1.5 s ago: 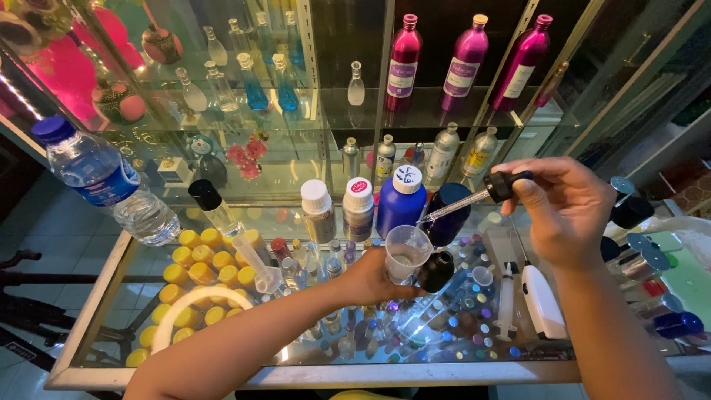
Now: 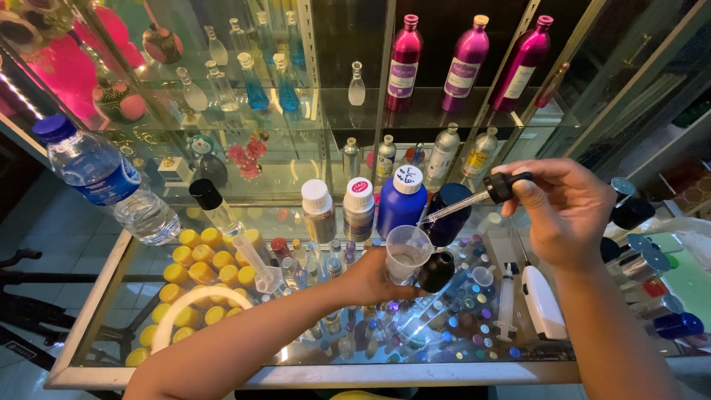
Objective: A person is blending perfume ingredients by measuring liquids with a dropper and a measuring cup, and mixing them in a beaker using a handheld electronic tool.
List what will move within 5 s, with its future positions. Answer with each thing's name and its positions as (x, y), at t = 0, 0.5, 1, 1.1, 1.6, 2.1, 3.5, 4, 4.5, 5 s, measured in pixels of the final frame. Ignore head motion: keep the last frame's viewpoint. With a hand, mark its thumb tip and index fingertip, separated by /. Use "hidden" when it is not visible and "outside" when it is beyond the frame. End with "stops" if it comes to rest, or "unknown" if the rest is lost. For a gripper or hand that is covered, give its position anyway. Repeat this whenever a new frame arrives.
glass dropper with black cap: (492, 190) (492, 190) (490, 192) (489, 191) (487, 193) (496, 205) (449, 252) stops
left hand: (420, 297)/(424, 266) (420, 298)/(422, 267) (420, 296)/(423, 269) (420, 297)/(423, 265) (421, 298)/(423, 267) (423, 300)/(423, 253) (429, 287)/(423, 254) stops
right hand: (516, 184)/(517, 177) (517, 184)/(516, 177) (514, 183)/(514, 178) (515, 183)/(515, 178) (511, 186)/(510, 180) (516, 198)/(514, 185) (453, 252)/(452, 246) (457, 257)/(445, 245) stops

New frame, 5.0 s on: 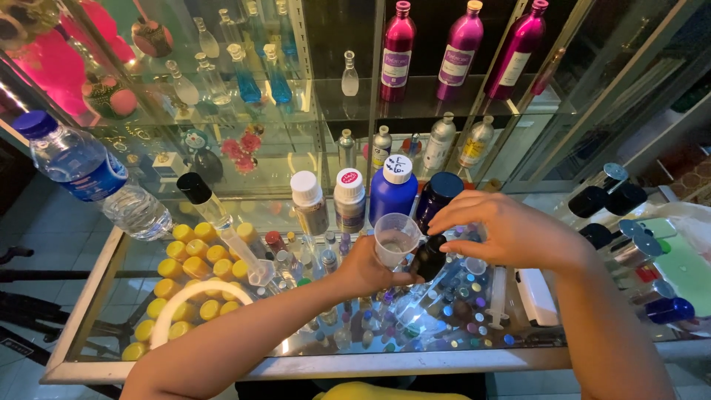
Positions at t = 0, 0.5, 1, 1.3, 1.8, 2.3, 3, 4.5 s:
clear plastic measuring cup: (394, 240) (395, 240) (394, 240) (394, 241) (395, 240) (396, 239) (401, 247) (411, 241)
glass dropper with black cap: (435, 242) (436, 243) (445, 242) (464, 232) (483, 196) (483, 188) (483, 188) hidden
small black bottle: (428, 261) (427, 261) (433, 260) (448, 249) (464, 213) (454, 215) stops
white handheld electric mixer: (535, 297) (535, 297) (535, 297) (535, 297) (535, 297) (535, 297) (521, 287) (486, 177)
left hand: (420, 277)/(414, 247) (421, 275)/(414, 248) (417, 276)/(411, 248) (416, 279)/(410, 250) (414, 279)/(408, 254) (412, 276)/(408, 253) (411, 276)/(412, 249) (402, 259)/(405, 242)
right hand: (443, 247)/(431, 238) (438, 244)/(436, 242) (449, 242)/(451, 240) (470, 236)/(467, 230) (488, 195)/(490, 186) (492, 183)/(501, 157) (514, 298)/(538, 264) (523, 168)/(488, 153)

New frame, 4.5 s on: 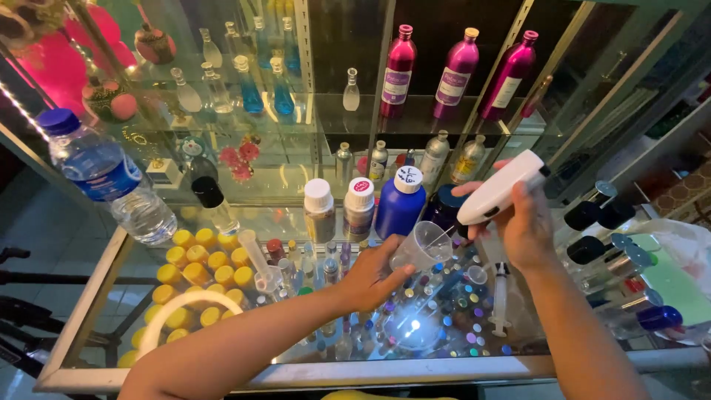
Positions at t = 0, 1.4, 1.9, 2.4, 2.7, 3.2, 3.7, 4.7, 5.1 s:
white handheld electric mixer: (502, 188) (475, 198) (465, 203) (477, 197) (485, 193) (474, 200) (465, 204) (487, 192) (485, 193)
left hand: (413, 266)/(415, 250) (399, 241)/(416, 242) stops
right hand: (531, 181)/(495, 168) (451, 224)/(459, 176) (441, 232)/(449, 183) (453, 224)/(462, 176) (461, 219)/(470, 173) (451, 225)/(460, 178) (442, 231)/(452, 186) (460, 218)/(470, 173) (457, 219)/(469, 173)

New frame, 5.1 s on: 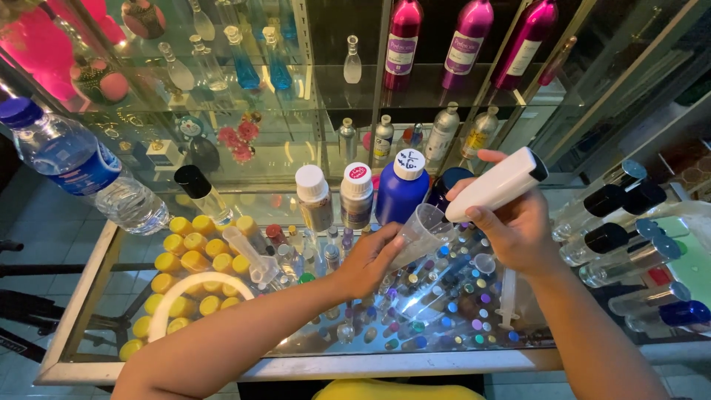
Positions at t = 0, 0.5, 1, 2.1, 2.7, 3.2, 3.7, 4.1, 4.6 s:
white handheld electric mixer: (495, 184) (481, 193) (479, 195) (502, 183) (475, 196) (479, 194) (494, 186) (506, 182) (487, 191)
right hand: (463, 211)/(477, 158) (451, 217)/(463, 167) (450, 219)/(460, 169) (470, 206)/(485, 156) (445, 220)/(458, 171) (450, 218)/(460, 169) (463, 210)/(477, 160) (475, 204)/(491, 152) (455, 216)/(469, 166)

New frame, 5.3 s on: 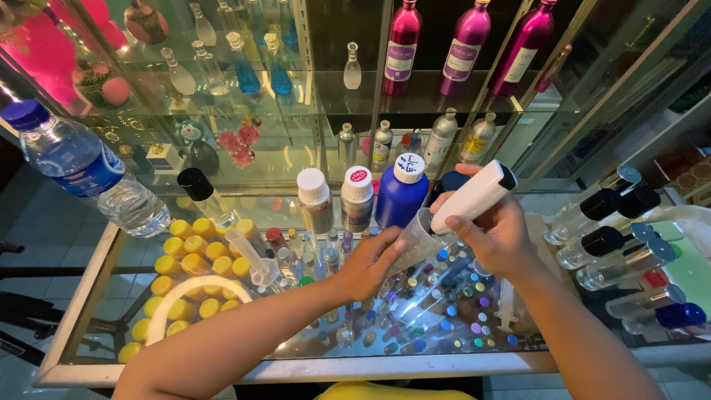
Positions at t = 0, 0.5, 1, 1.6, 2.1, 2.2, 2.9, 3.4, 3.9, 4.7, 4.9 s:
white handheld electric mixer: (473, 198) (499, 184) (495, 187) (469, 200) (482, 193) (484, 192) (497, 185) (476, 196) (471, 199) (493, 187) (493, 186)
right hand: (447, 220)/(458, 173) (474, 204)/(485, 156) (468, 207)/(481, 158) (441, 222)/(453, 174) (454, 216)/(467, 168) (456, 216)/(469, 167) (467, 208)/(486, 157) (448, 218)/(466, 167) (443, 220)/(459, 171) (466, 207)/(486, 157) (464, 207)/(485, 157)

